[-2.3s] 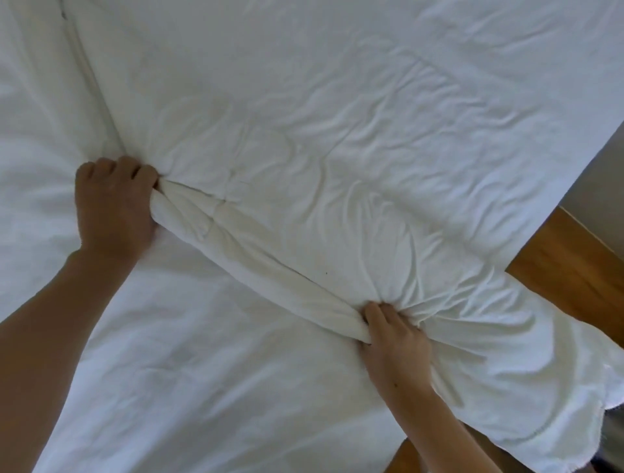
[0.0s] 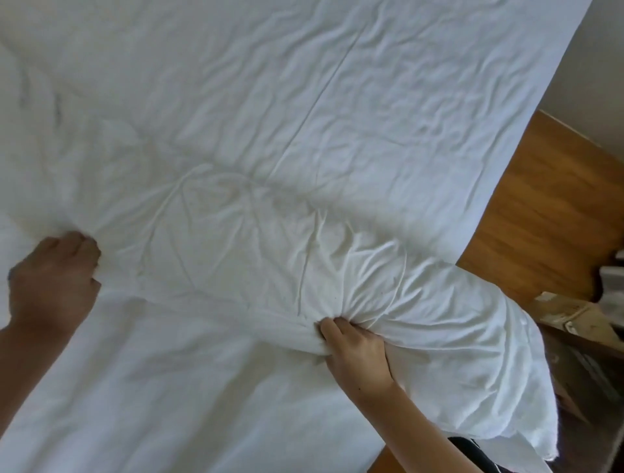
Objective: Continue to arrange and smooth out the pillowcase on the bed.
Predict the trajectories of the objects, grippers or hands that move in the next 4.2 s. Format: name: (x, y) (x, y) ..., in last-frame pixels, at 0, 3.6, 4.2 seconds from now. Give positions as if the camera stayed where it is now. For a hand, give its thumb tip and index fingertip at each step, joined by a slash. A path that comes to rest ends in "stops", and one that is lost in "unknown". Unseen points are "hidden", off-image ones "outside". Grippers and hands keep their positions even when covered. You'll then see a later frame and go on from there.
white duvet with cover: (263, 293) (173, 457) (160, 470)
left hand: (105, 271)/(77, 263) (69, 347)/(69, 330) (34, 365)/(33, 379)
right hand: (343, 341)/(325, 328) (181, 463)/(246, 384) (201, 445)/(246, 429)

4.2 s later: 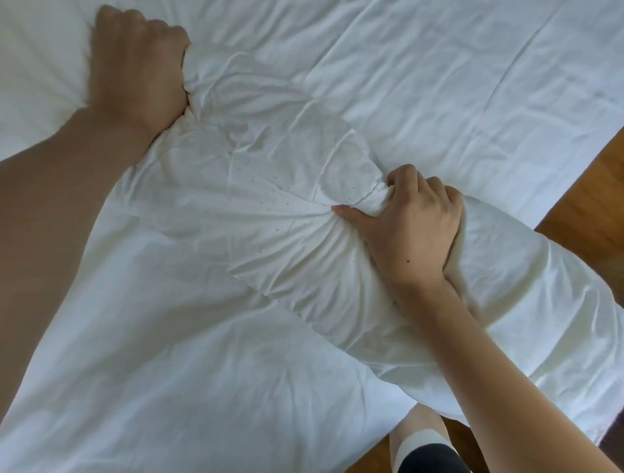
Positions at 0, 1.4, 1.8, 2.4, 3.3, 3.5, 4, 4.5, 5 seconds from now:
white duvet with cover: (283, 224) (163, 392) (156, 390) (149, 407) outside outside outside outside (171, 127)
left hand: (165, 71)/(168, 75) (1, 331)/outside (23, 312)/(11, 313) (52, 268)/(35, 275) outside outside outside outside outside
right hand: (336, 200)/(389, 194) outside (169, 421)/(254, 375) (167, 432)/(212, 452) outside outside outside outside outside

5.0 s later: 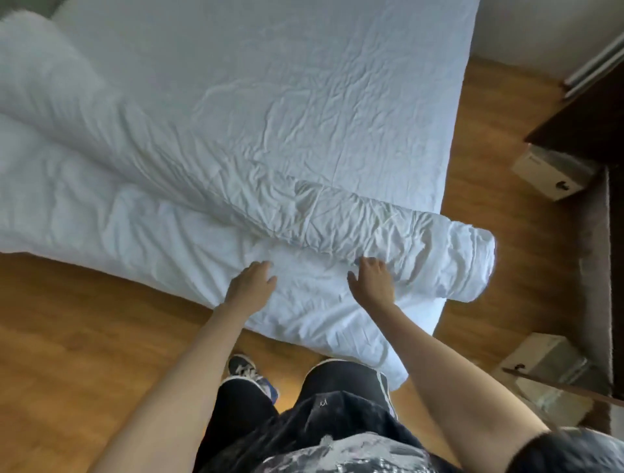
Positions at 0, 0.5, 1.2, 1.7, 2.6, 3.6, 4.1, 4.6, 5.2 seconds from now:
white duvet with cover: (244, 215) (244, 215) (244, 215) (244, 215) (244, 215) (37, 83) (47, 57) (58, 55) (66, 61)
left hand: (274, 273)/(269, 265) (51, 330)/(65, 318) outside outside outside (23, 45)/(65, 48) (57, 28)/(74, 42) (41, 26)/(83, 33) (74, 25)/(102, 40)
right hand: (351, 270)/(358, 260) (148, 318)/(161, 313) outside outside outside outside/(13, 105) (38, 43)/(43, 47) (48, 50)/(55, 59) (56, 35)/(48, 72)

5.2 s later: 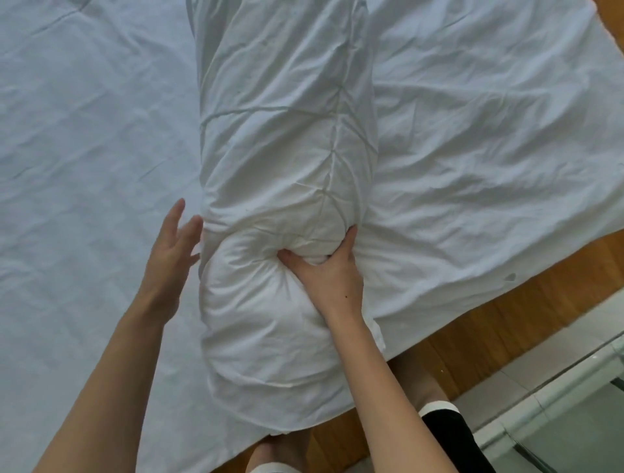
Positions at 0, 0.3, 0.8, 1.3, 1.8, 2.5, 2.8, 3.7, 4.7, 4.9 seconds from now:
white duvet with cover: (297, 176) (283, 180) (316, 174) (356, 132) (403, 143) (407, 143) (414, 131) (409, 118) (424, 109) (440, 104)
left hand: (207, 210)/(191, 195) (203, 197)/(208, 185) (277, 224)/(255, 207) (432, 218)/(345, 223) (436, 244)/(406, 228) (492, 223)/(489, 272) (571, 185)/(574, 232) outside (604, 76)/(561, 92) (623, 66)/(568, 84)
right hand: (274, 249)/(351, 221) (272, 251)/(273, 237) (359, 241)/(375, 213) (397, 156)/(456, 77) (376, 179)/(390, 171) (406, 162)/(367, 141) (467, 125)/(440, 110) (606, 5)/(585, 27) outside (595, 24)/outside

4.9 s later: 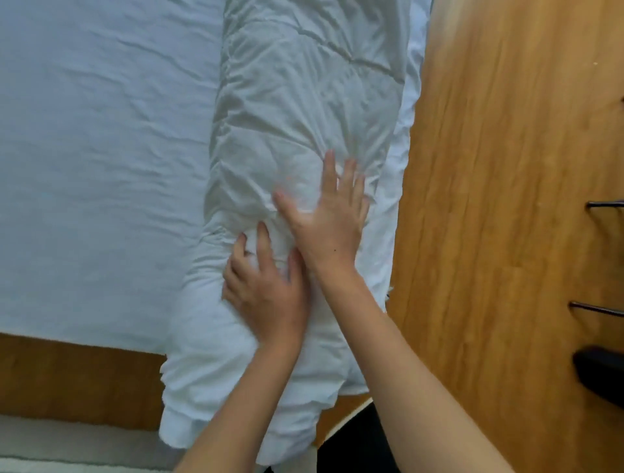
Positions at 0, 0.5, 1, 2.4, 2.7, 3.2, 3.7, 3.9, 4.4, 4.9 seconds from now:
white duvet with cover: (297, 185) (304, 240) (333, 223) (325, 210) (367, 221) (365, 245) (335, 260) (340, 267) (325, 257) (320, 235)
left hand: (293, 244)/(263, 226) (284, 291)/(284, 264) (320, 286)/(335, 252) (369, 274)/(386, 260) (373, 273)/(386, 260) (372, 274)/(360, 250) (355, 326)/(362, 312) (312, 321)/(326, 317) (307, 313)/(324, 294) (315, 316)/(325, 304)
right hand: (276, 191)/(332, 148) (342, 249)/(348, 262) (383, 252)/(368, 254) (379, 262)/(383, 274) (424, 279)/(424, 274) (357, 394)/(391, 355) (306, 427)/(334, 367) (294, 457)/(324, 389) (372, 404)/(367, 422) (331, 371)/(327, 367)

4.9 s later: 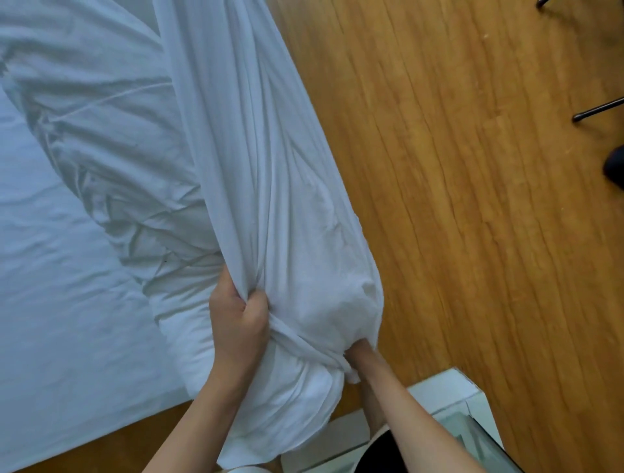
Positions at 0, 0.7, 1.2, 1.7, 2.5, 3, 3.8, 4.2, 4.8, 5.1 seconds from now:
white duvet with cover: (239, 205) (213, 227) (217, 229) (205, 226) (228, 204) (216, 218) (199, 195) (177, 197) (188, 185) (166, 190)
left hand: (259, 294)/(264, 275) (233, 318)/(176, 291) (174, 346)/(193, 315) (170, 356)/(184, 314) (216, 285)/(238, 202) unknown
right hand: (345, 330)/(341, 328) (251, 270)/(297, 211) (311, 225)/(297, 231) (271, 240)/(260, 236) (243, 279)/(251, 255) (261, 289)/(271, 265) (296, 273)/(306, 246) (306, 270)/(311, 243) (318, 269)/(327, 241) (311, 277)/(333, 239)

